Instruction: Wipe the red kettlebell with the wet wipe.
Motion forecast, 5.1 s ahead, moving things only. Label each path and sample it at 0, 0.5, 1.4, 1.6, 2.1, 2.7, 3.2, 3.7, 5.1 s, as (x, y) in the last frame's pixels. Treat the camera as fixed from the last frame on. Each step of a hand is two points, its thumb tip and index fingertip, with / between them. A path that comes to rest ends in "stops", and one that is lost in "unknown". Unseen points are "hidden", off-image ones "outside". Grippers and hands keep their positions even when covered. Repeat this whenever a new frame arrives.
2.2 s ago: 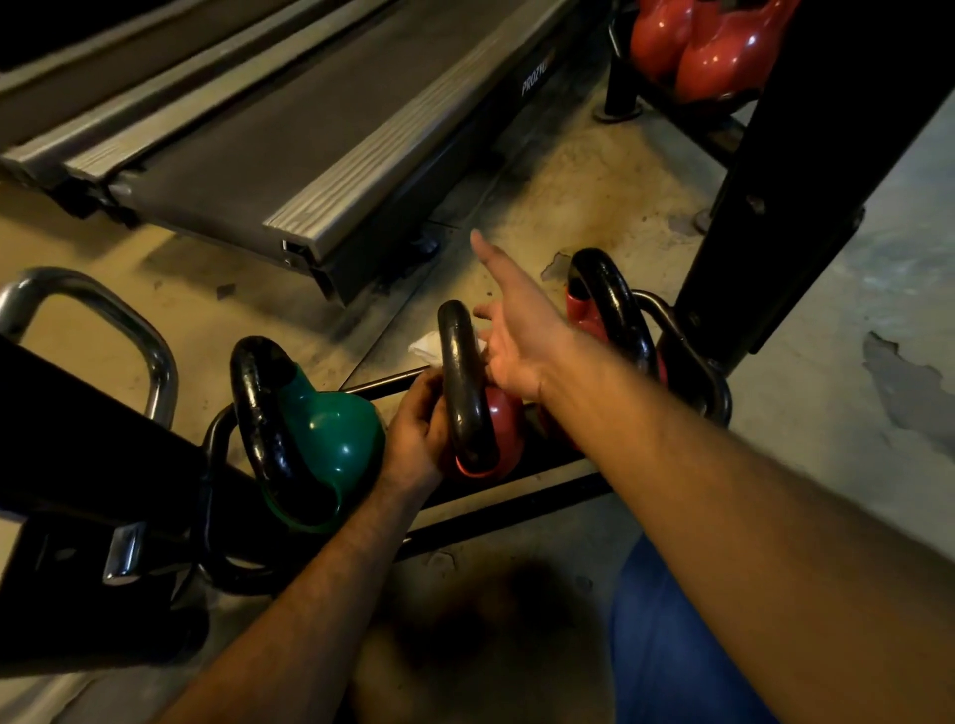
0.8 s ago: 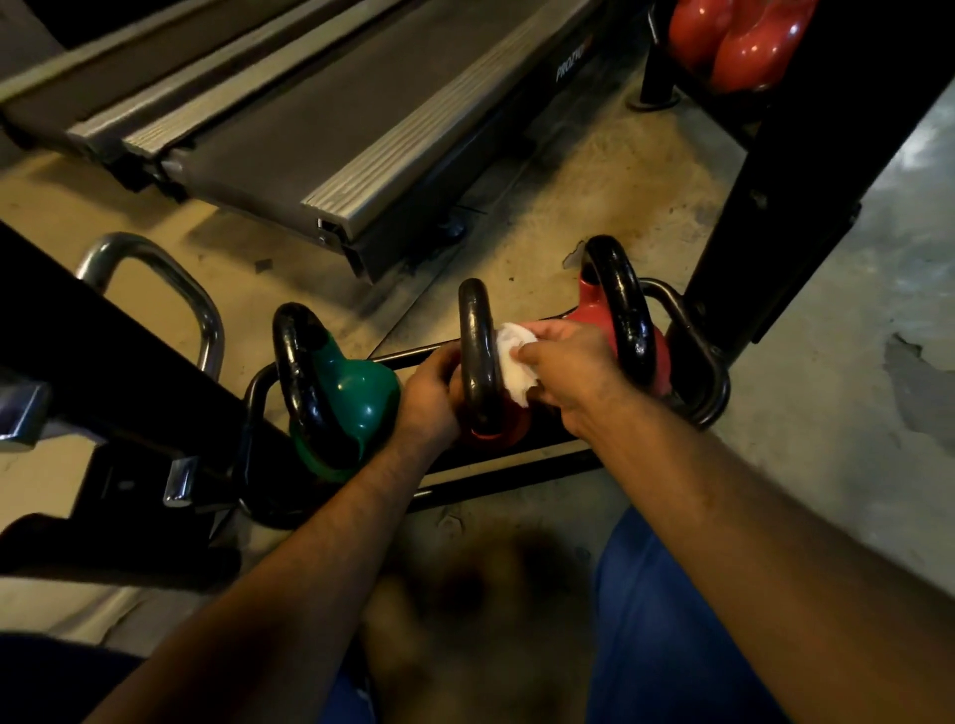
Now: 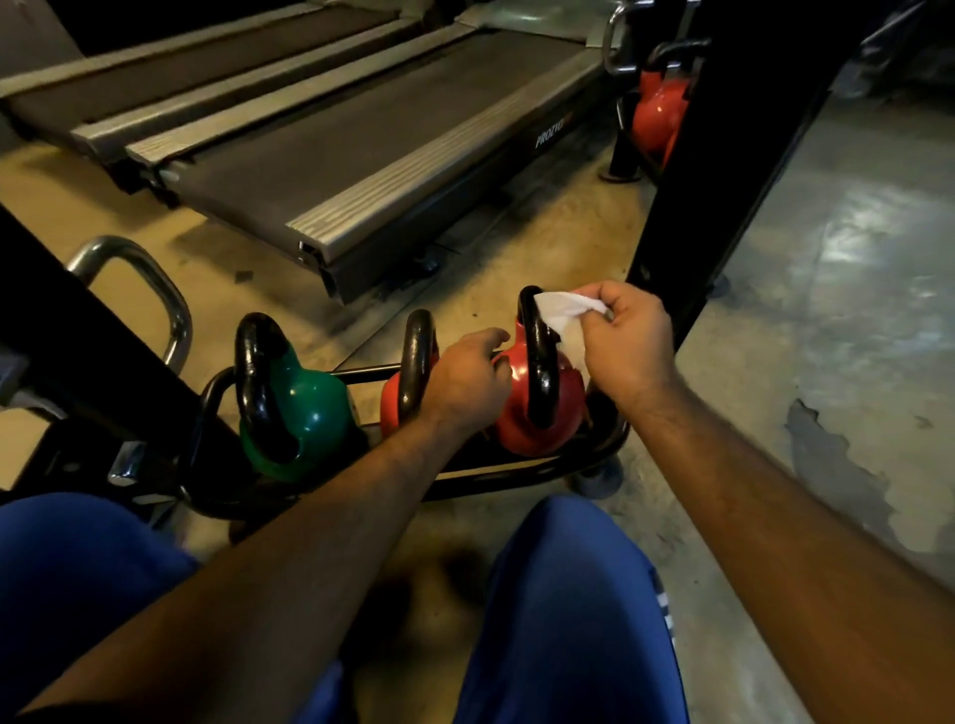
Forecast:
white wet wipe: (567, 313) (516, 344) (532, 389) (530, 362) (532, 380) (520, 319) (515, 319) (513, 311) (507, 343)
left hand: (501, 356)/(504, 329) (513, 363)/(513, 354) (517, 365)/(510, 345) (517, 365)/(507, 344) (515, 362)/(507, 344) (519, 365)/(506, 345) (521, 364)/(509, 345) (518, 364)/(506, 345) (516, 363)/(516, 347)
right hand: (587, 319)/(561, 309) (519, 375)/(513, 358) (548, 430)/(540, 414) (541, 389)/(539, 377) (537, 390)/(535, 381) (514, 345)/(515, 319) (509, 322)/(526, 321) (512, 309)/(511, 301) (521, 356)/(504, 344)

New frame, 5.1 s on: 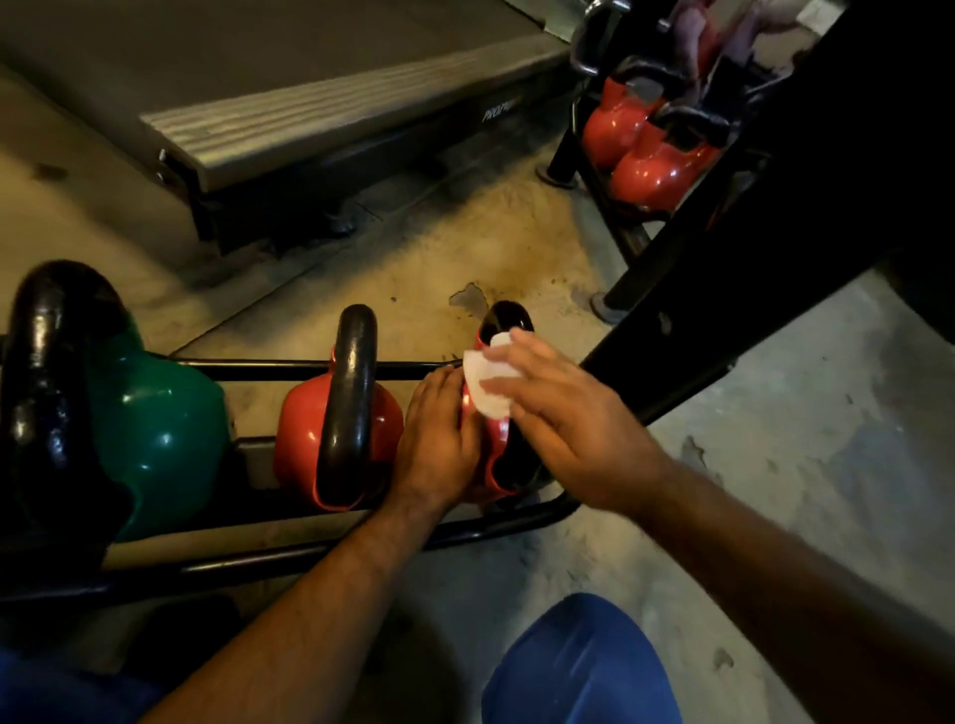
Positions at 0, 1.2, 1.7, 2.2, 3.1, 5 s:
white wet wipe: (489, 379) (535, 392) (521, 350) (532, 306) (527, 318) (549, 379)
right hand: (510, 403)/(482, 378) (515, 428)/(524, 360) (503, 372)/(521, 322) (541, 338)/(532, 298) (500, 370)/(520, 313) (534, 435)/(533, 356)

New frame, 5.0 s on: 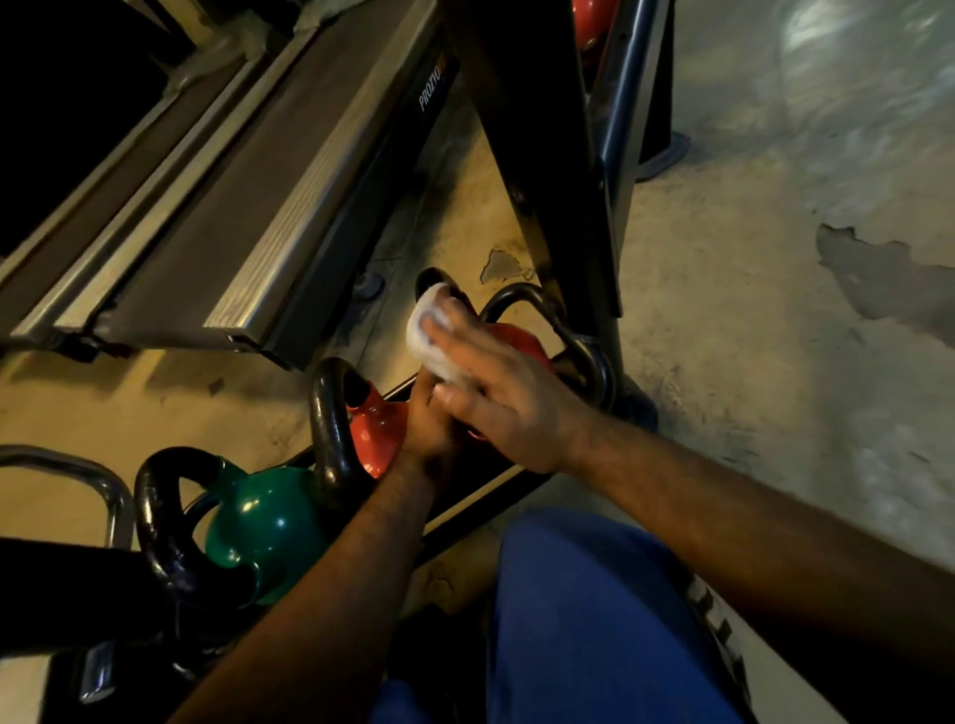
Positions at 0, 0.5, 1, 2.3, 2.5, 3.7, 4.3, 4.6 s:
white wet wipe: (431, 331) (437, 370) (505, 351) (476, 390) (463, 348) (445, 333) (445, 285) (446, 300)
right hand: (432, 389)/(420, 319) (453, 396)/(440, 333) (503, 359)/(506, 312) (461, 300)/(440, 369) (480, 226)/(441, 325) (433, 213)/(423, 332) (379, 220)/(435, 260) (475, 177)/(448, 304)

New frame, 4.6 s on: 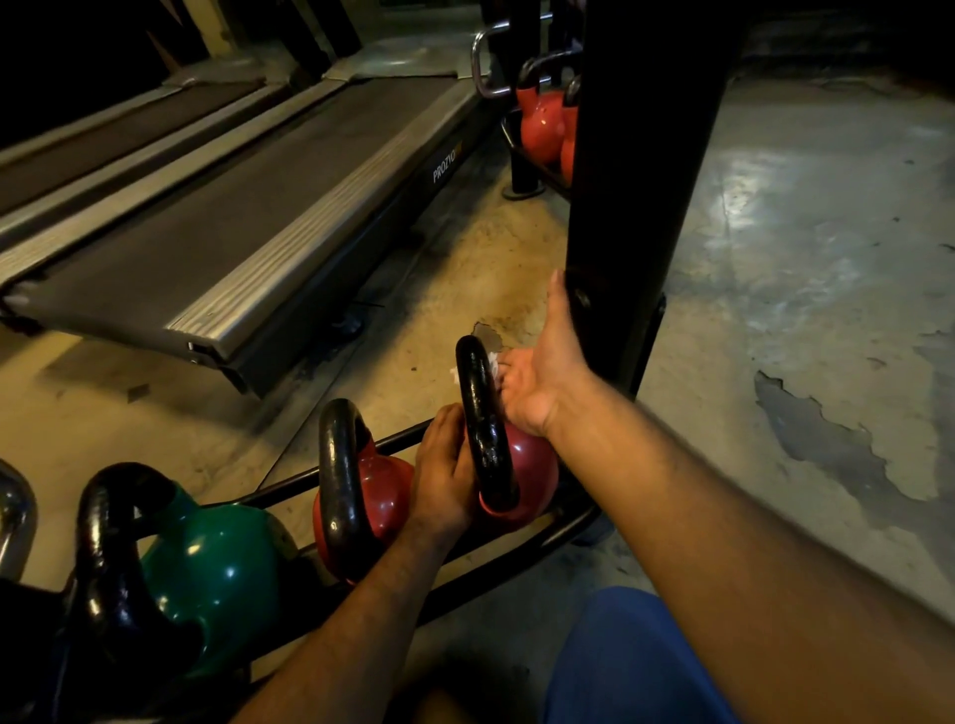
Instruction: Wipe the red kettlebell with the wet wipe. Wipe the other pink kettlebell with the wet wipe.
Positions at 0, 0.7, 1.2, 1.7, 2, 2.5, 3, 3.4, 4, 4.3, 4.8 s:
white wet wipe: (483, 369) (482, 380) (515, 468) (457, 371) (459, 376) (534, 434) hidden hidden hidden hidden hidden
right hand: (547, 272)/(475, 371) (504, 338)/(464, 364) (522, 441)/(489, 463) (485, 289)/(483, 339) (485, 321)/(474, 355) (554, 415)/(546, 393) unknown

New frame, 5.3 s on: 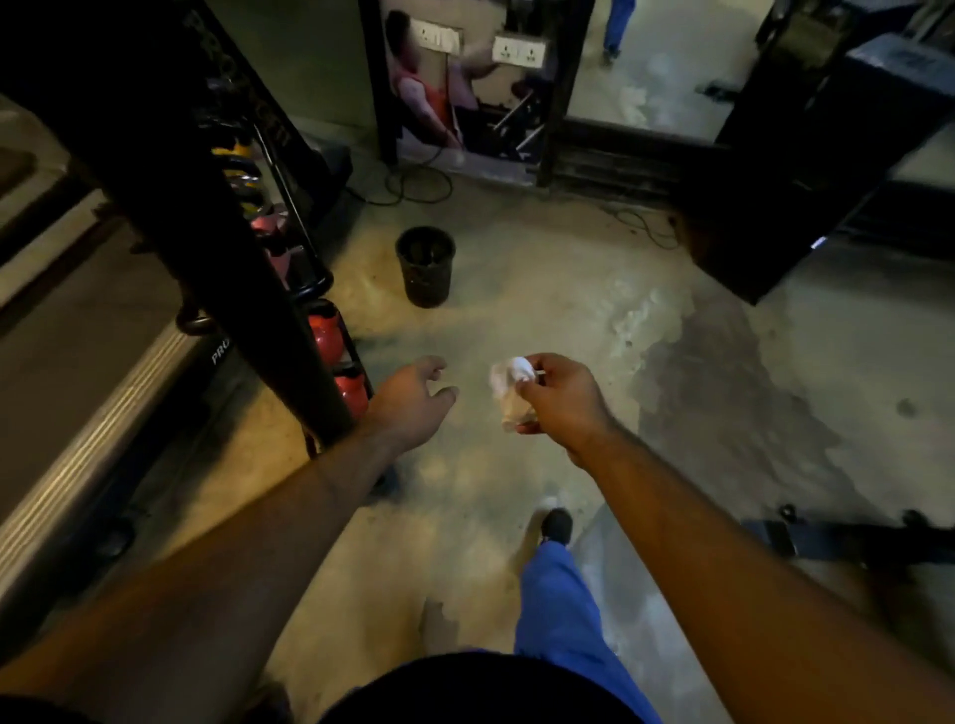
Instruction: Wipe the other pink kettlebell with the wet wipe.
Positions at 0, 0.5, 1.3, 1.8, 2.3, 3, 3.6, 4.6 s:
white wet wipe: (515, 393) (436, 199) (286, 183) (254, 182) (215, 192) (186, 221) (212, 248) (208, 239)
left hand: (458, 386)/(445, 362) (406, 230)/(395, 220) (294, 235)/(284, 244) (279, 243)/(243, 244) (288, 271)/(244, 259) (279, 273)/(223, 260) (248, 248)/(220, 261) (265, 259)/(216, 259)
right hand: (520, 379)/(511, 376) (430, 183)/(429, 188) (274, 182)/(272, 172) (243, 183)/(241, 176) (208, 193)/(200, 191) (184, 206)/(175, 223) (204, 233)/(211, 252) (223, 219)/(232, 243)

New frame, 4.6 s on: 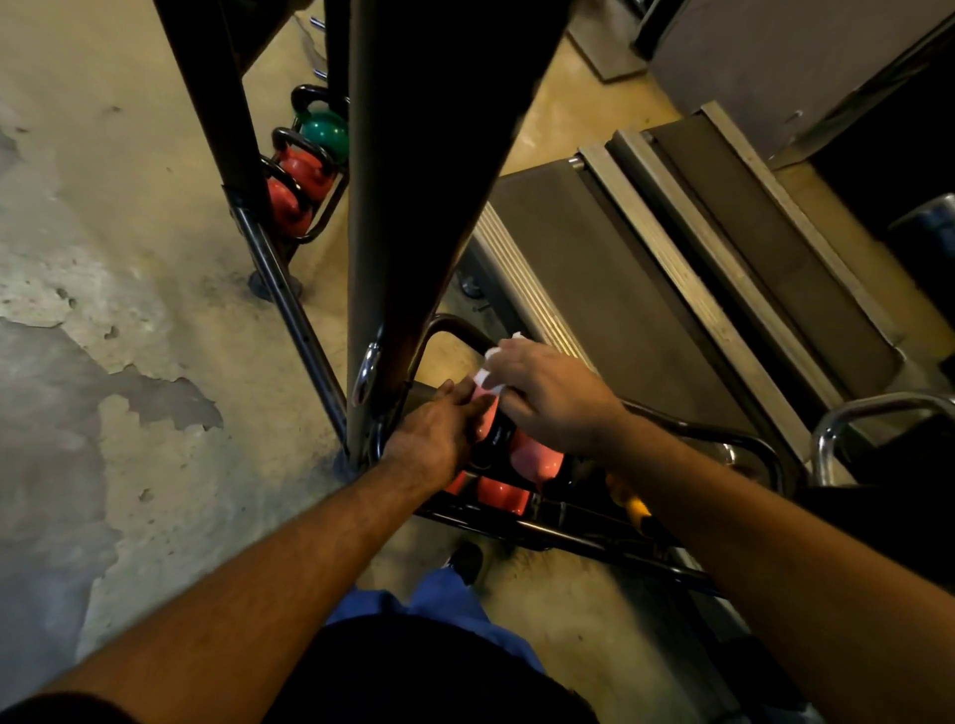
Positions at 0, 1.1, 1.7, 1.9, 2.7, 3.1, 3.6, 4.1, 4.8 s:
white wet wipe: (491, 370) (504, 401) (503, 411) (502, 414) (482, 437) (477, 461) (496, 374) (512, 387) (507, 356)
left hand: (480, 437)/(505, 387) (487, 416)/(484, 372) (489, 420)/(495, 385) (486, 418)/(495, 391) (485, 412)/(477, 406) (463, 422)/(454, 426) (465, 436)/(465, 418) (478, 424)/(480, 404) (476, 430)/(470, 415)
right hand: (501, 397)/(490, 401) (519, 451)/(493, 420) (518, 469)/(490, 426) (520, 465)/(492, 418) (469, 488)/(493, 430) (445, 513)/(488, 451) (475, 415)/(508, 362) (492, 402)/(511, 361) (512, 370)/(509, 334)

